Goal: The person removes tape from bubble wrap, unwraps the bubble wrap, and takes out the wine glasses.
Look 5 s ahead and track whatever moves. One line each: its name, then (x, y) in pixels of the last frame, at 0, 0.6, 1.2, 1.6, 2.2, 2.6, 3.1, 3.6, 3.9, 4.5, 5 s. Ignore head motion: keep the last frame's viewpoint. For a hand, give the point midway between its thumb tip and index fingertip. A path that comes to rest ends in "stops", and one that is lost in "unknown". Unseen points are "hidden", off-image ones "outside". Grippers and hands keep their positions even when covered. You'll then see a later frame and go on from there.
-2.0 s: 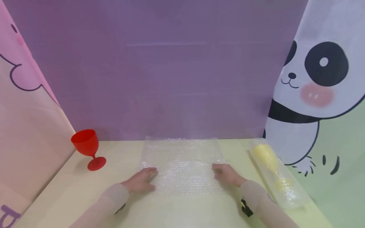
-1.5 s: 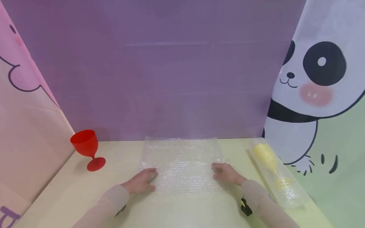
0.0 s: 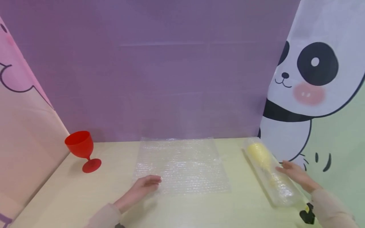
yellow plastic wine glass: (265, 162) (255, 162) (252, 161) (242, 160) (225, 157) (203, 163) (187, 168) (184, 169) (184, 170) (181, 169) (181, 168)
clear bubble wrap sheet: (271, 172) (262, 173) (259, 173) (247, 171) (228, 168) (206, 176) (189, 181) (186, 183) (185, 183) (183, 182) (182, 182)
left hand: (160, 181) (163, 186) (165, 189) (166, 189) (166, 189) (170, 188) (174, 187) (176, 187) (177, 187) (177, 166) (184, 165)
right hand: (280, 163) (266, 167) (263, 166) unknown

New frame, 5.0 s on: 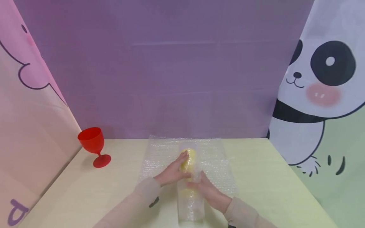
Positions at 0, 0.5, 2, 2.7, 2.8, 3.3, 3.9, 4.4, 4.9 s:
right hand: (196, 176) (197, 167) (196, 167) (197, 167) stops

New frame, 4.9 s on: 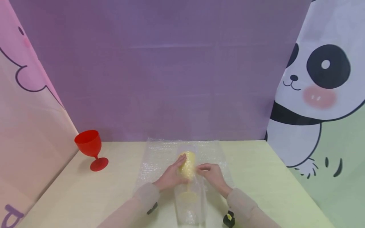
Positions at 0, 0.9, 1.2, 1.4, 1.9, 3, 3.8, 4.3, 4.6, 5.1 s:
yellow plastic wine glass: (188, 170) (188, 170) (188, 169) (188, 169) (188, 170) (179, 170) (176, 170) stops
clear bubble wrap sheet: (190, 184) (195, 185) (196, 184) (196, 184) (194, 185) (190, 186) (188, 187) (186, 188) (185, 187) (179, 187)
right hand: (197, 169) (216, 175) (219, 179) (209, 187) (202, 181) stops

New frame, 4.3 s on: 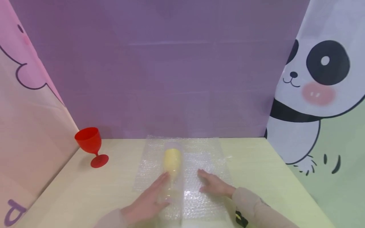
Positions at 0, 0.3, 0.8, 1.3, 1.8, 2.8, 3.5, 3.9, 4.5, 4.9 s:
clear bubble wrap sheet: (185, 184) (183, 184) (178, 184) (172, 184) (168, 185) stops
left hand: (171, 187) (158, 185) (141, 186) (126, 183) (111, 188) (163, 176) (175, 158) (180, 160) stops

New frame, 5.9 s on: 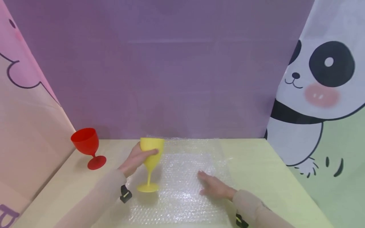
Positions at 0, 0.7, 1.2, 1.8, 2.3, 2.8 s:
yellow plastic wine glass: (151, 160) (114, 152) (87, 158) (72, 166) (70, 168) (73, 167)
left hand: (156, 147) (117, 142) (89, 148) (73, 156) (68, 159) (72, 158)

